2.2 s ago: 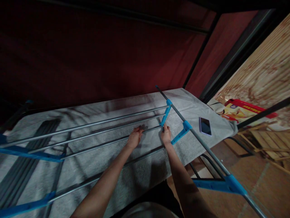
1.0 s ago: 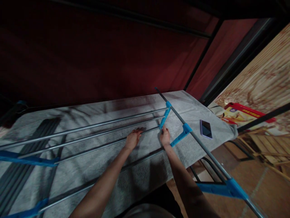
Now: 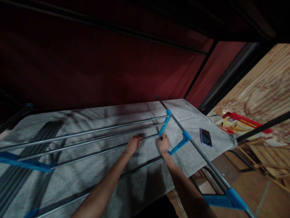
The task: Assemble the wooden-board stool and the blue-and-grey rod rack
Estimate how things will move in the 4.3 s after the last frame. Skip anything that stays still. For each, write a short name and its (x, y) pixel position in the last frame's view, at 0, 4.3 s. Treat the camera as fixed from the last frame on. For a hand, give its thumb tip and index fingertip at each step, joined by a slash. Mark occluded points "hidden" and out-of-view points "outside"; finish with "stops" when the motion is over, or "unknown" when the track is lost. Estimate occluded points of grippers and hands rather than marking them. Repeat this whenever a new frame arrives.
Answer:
left hand: (140, 141)/(143, 139) (65, 161)/(61, 164)

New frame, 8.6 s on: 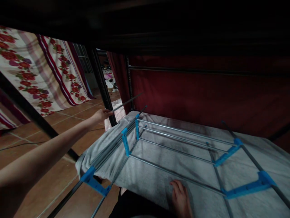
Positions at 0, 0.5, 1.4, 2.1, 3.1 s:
grey metal rod: hidden (160, 109) (162, 143) (177, 152) (168, 143)

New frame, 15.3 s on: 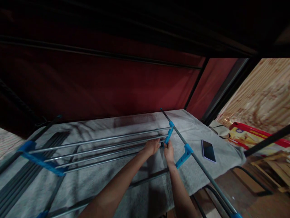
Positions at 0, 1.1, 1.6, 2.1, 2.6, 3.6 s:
blue-and-grey rod rack: (125, 157) hidden (124, 161) (116, 163) (119, 160) (118, 161)
grey metal rod: (122, 152) (122, 152) (121, 152) (115, 155) (118, 154) (118, 155)
left hand: (160, 146)/(161, 141) (162, 142)/(163, 142) (162, 150)/(164, 146) (135, 157)/(138, 152) (137, 155)/(140, 151) (138, 154)/(141, 151)

